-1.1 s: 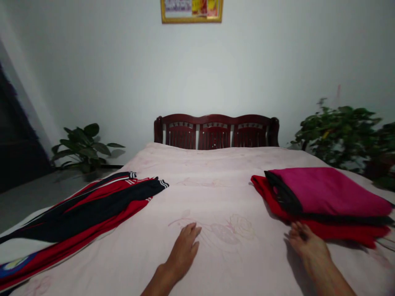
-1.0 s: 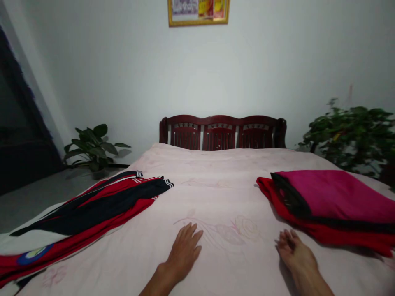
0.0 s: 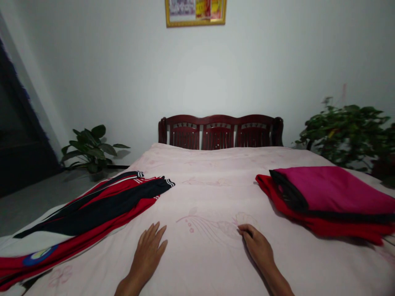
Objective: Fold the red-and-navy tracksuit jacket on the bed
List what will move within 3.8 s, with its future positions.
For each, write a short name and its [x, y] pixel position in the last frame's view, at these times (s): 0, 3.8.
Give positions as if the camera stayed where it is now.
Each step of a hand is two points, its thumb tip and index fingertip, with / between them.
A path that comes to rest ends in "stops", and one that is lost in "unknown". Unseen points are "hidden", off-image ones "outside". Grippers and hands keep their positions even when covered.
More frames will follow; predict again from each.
red-and-navy tracksuit jacket: [80, 220] [192, 178]
right hand: [244, 231]/[239, 228] [250, 157]/[247, 154]

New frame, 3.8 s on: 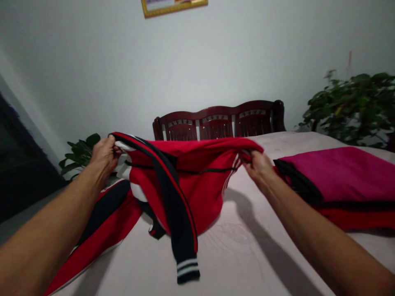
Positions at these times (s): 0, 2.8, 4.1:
red-and-navy tracksuit jacket: [185, 181] [214, 203] [202, 218]
right hand: [249, 149]/[246, 145] [226, 166]/[223, 158] [243, 217]/[242, 212]

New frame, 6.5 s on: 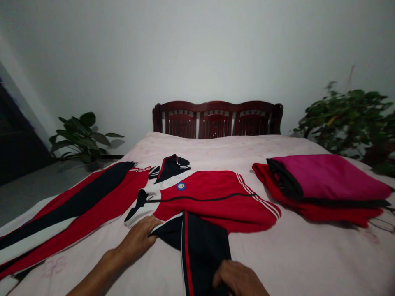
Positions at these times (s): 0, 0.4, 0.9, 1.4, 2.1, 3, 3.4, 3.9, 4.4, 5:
red-and-navy tracksuit jacket: [201, 207] [200, 213] [200, 212] [198, 214] [197, 216] [198, 214] [199, 215] [199, 213] [200, 216] [200, 216]
left hand: [154, 235]/[164, 230] [143, 242]/[153, 236] [148, 217]/[153, 217] [142, 218]/[144, 215] [140, 213]/[143, 216] [140, 218]/[143, 212] [132, 224]/[141, 214] [130, 219]/[136, 212] [137, 227]/[144, 208] [146, 223]/[147, 223]
right hand: [218, 288]/[218, 288] [257, 193]/[256, 190] [257, 226]/[250, 224] [250, 219]/[246, 221] [263, 220]/[249, 214] [238, 163]/[242, 160] [268, 194]/[271, 191] [274, 196]/[275, 187] [267, 226]/[267, 216] [266, 211]/[270, 213]

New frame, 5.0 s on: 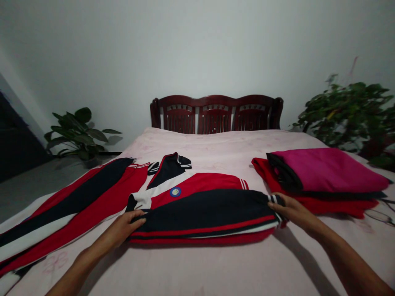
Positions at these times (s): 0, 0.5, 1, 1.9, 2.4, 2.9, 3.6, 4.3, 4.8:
left hand: [147, 219]/[147, 219] [140, 233]/[143, 236] [194, 228]/[197, 215] [172, 223]/[169, 208] stops
right hand: [266, 205]/[270, 206] [266, 212]/[267, 210] [213, 223]/[206, 206] [255, 216]/[255, 209] [260, 215]/[258, 211] stops

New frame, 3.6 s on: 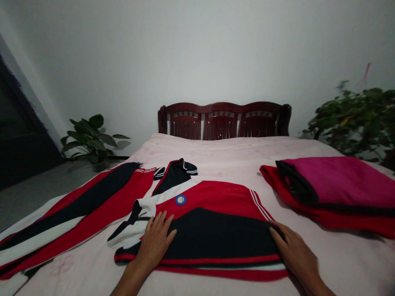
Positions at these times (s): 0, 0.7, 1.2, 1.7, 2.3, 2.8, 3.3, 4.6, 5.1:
red-and-navy tracksuit jacket: [204, 227] [204, 227] [204, 227] [204, 227] [204, 227] [204, 227] [204, 227] [201, 216] [201, 216]
left hand: [173, 230]/[174, 216] [174, 230]/[174, 216] [173, 230]/[174, 216] [174, 230]/[173, 216] [173, 230]/[173, 216] [173, 230]/[174, 216] [173, 230]/[174, 216] [166, 188]/[165, 181] [157, 201]/[158, 198]
right hand: [271, 228]/[269, 223] [271, 228]/[269, 223] [271, 228]/[268, 222] [271, 228]/[268, 222] [271, 228]/[268, 223] [271, 228]/[268, 223] [271, 228]/[268, 222] [228, 186]/[224, 186] [239, 199]/[236, 201]

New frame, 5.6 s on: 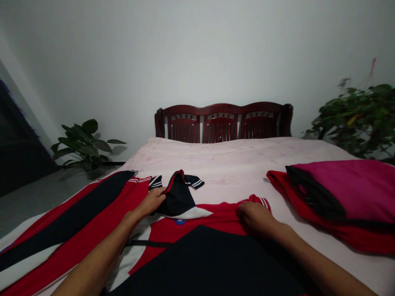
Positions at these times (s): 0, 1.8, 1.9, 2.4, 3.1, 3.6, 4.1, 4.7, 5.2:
red-and-navy tracksuit jacket: [204, 245] [204, 243] [205, 242] [209, 244] [211, 248] [209, 250] [211, 248] [209, 251] [209, 251]
right hand: [245, 215]/[240, 218] [251, 181]/[253, 184] [246, 188]/[247, 192] [262, 169]/[256, 168] [261, 191]/[258, 187] [257, 196]/[253, 193] [257, 198]/[257, 191] [239, 210]/[238, 199] [245, 225]/[245, 211]

